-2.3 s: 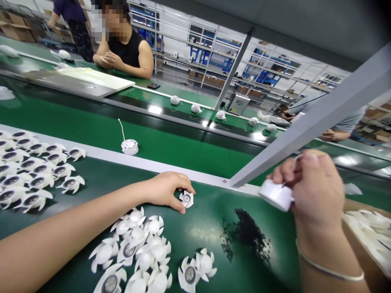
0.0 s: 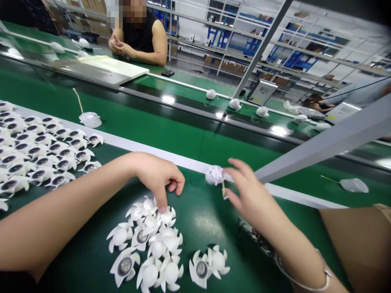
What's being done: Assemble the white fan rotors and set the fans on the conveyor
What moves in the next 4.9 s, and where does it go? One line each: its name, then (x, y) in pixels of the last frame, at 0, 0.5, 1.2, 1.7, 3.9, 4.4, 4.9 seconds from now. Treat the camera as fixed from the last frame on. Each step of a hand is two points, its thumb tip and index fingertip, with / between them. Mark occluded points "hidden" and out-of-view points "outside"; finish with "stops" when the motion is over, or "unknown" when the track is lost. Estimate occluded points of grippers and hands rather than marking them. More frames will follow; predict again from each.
white fan housing with wire: (214, 175) (147, 120) stops
white fan housing with wire: (354, 186) (354, 186) (354, 186) (354, 186) (354, 186) (282, 190) (231, 194)
white fan rotor: (166, 216) (184, 201) (201, 180) (201, 192) (202, 197) stops
left hand: (165, 214)/(179, 196) (180, 204)/(191, 200) (197, 184)/(197, 188) (196, 203)/(207, 191) (198, 212)/(206, 197) (198, 211)/(206, 197) (198, 205)/(212, 178)
right hand: (227, 188)/(223, 175) (250, 214)/(255, 227) (250, 218)/(239, 217) (241, 210)/(237, 212) unknown

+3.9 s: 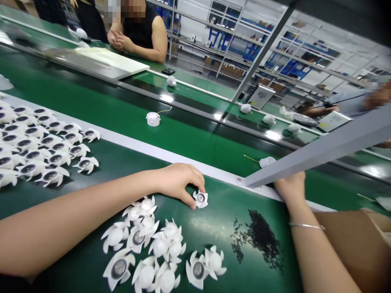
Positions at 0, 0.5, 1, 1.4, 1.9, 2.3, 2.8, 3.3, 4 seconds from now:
white fan housing with wire: (268, 163) (246, 174) (222, 186) (201, 197) (202, 198) (157, 127) stops
white fan rotor: hidden hidden (147, 206) (147, 206) (147, 206) (147, 208) (184, 189) (191, 182) (198, 210)
left hand: (197, 212)/(204, 198) (197, 212)/(205, 198) (197, 206)/(212, 179) (203, 193)/(206, 181) (195, 198)/(198, 184) (135, 227)/(158, 193) (178, 201)/(192, 190) (191, 197)/(193, 179) (191, 219)/(205, 200)

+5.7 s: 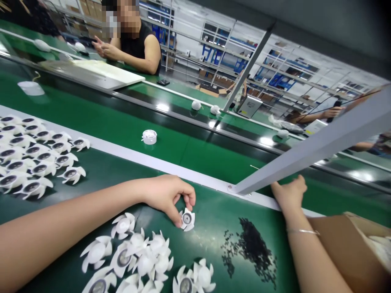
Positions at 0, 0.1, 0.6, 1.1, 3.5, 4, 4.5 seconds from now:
white fan housing with wire: hidden hidden hidden (213, 188) (122, 112) stops
white fan rotor: (187, 219) (187, 219) (185, 214) (187, 203) hidden hidden hidden
left hand: (178, 230)/(192, 208) (178, 231)/(192, 208) (177, 227)/(190, 204) (194, 184)/(194, 187) (185, 205)/(184, 202) (190, 210)/(192, 198) (182, 224)/(198, 197)

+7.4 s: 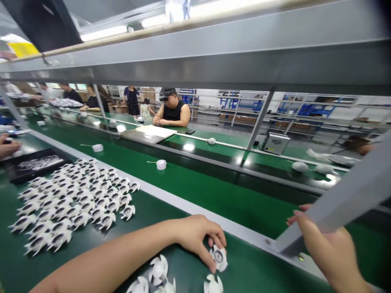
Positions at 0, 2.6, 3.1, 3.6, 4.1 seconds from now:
white fan rotor: (219, 257) hidden hidden (214, 244) (213, 225)

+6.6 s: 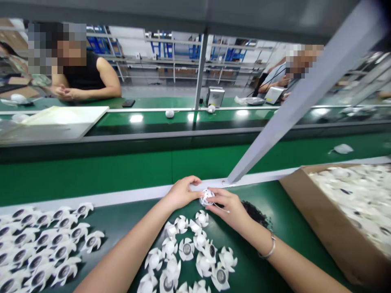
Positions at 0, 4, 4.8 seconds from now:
white fan housing with wire: (207, 197) (123, 169) (123, 169)
left hand: (203, 195)/(200, 184) (200, 196)/(199, 193) (198, 198)/(200, 194)

